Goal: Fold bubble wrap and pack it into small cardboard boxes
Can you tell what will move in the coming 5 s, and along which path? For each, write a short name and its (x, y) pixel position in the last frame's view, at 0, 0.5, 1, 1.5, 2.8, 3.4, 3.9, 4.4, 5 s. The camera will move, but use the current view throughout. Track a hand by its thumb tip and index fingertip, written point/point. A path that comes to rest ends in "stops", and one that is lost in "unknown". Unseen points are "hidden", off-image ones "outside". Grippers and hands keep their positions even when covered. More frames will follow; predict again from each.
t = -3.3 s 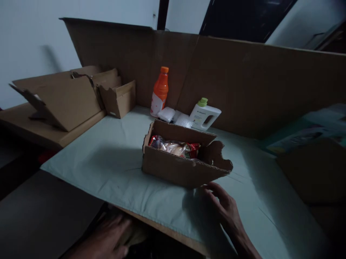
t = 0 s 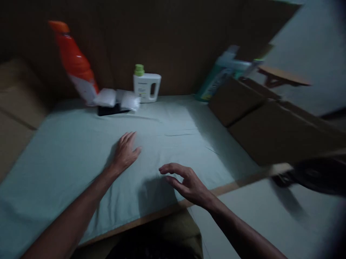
cardboard box with white and purple packs: (281, 135) (265, 144) (244, 156) (144, 140) hidden hidden (111, 129) (117, 116) (120, 114)
bubble wrap strip: (130, 101) (130, 101) (130, 101) (130, 101) (130, 101) (165, 104) (182, 134) (193, 141) (174, 151)
left hand: (138, 147)/(137, 133) (140, 148)/(138, 137) (137, 154)/(132, 134) (112, 174)/(104, 152) unknown

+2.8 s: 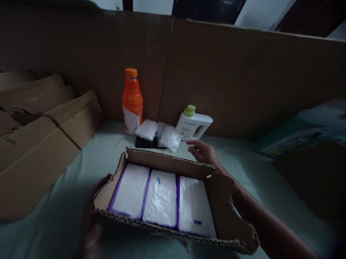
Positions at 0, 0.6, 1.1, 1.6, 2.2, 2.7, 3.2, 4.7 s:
cardboard box with white and purple packs: hidden hidden (146, 189) (160, 176) (165, 177) stops
bubble wrap strip: (170, 138) (219, 164) (254, 236) outside outside outside outside outside
right hand: (187, 142)/(182, 137) (235, 169)/(235, 173) (266, 251)/(258, 228) (192, 200)/(191, 185) (226, 234)/(221, 231) outside outside outside/(155, 256)

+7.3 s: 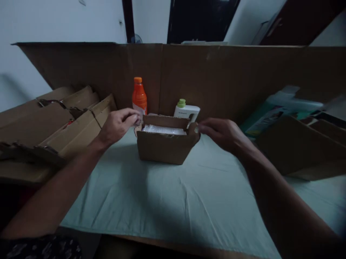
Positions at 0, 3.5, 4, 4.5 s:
cardboard box with red packets: (303, 147) (303, 147) (321, 156) (210, 193)
right hand: (198, 129)/(196, 132) (191, 166)/(187, 161) (327, 144)/(332, 161) (286, 245)/(281, 222)

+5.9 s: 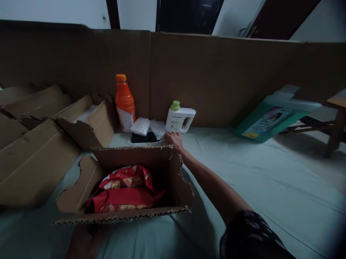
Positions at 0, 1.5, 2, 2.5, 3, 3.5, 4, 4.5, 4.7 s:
cardboard box with red packets: (130, 187) (130, 194) (154, 165) stops
bubble wrap strip: (158, 129) (158, 129) (158, 129) (185, 211) (182, 212) (182, 221) (182, 229) (182, 218) (184, 250)
left hand: (107, 215)/(104, 204) (110, 211)/(105, 196) (122, 205)/(117, 182) outside outside/(171, 230) outside/(178, 256) outside outside/(181, 247) outside
right hand: (166, 138)/(164, 139) (179, 211)/(171, 184) (199, 230)/(190, 205) outside outside outside outside outside outside

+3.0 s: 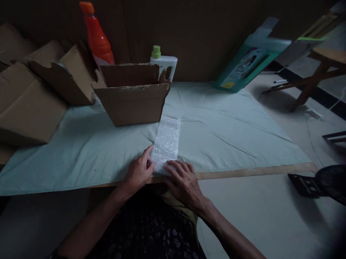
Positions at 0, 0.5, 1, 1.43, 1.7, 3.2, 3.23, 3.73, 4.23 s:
bubble wrap strip: (166, 145) (165, 149) (166, 152) (165, 148) (164, 161) (165, 169) (165, 168) (189, 93) hidden
left hand: (153, 162)/(153, 145) (152, 166)/(157, 154) (155, 170)/(156, 157) (156, 161)/(158, 150) (157, 174)/(162, 165) (156, 170)/(151, 151) (156, 170)/(153, 151) (117, 101)/(123, 99) (118, 107)/(126, 103)
right hand: (168, 177)/(163, 169) (178, 170)/(175, 161) (171, 173)/(165, 171) (172, 169)/(169, 161) (173, 175)/(168, 170) (172, 173)/(174, 153) (173, 172)/(173, 156) (188, 90)/(193, 86) unknown

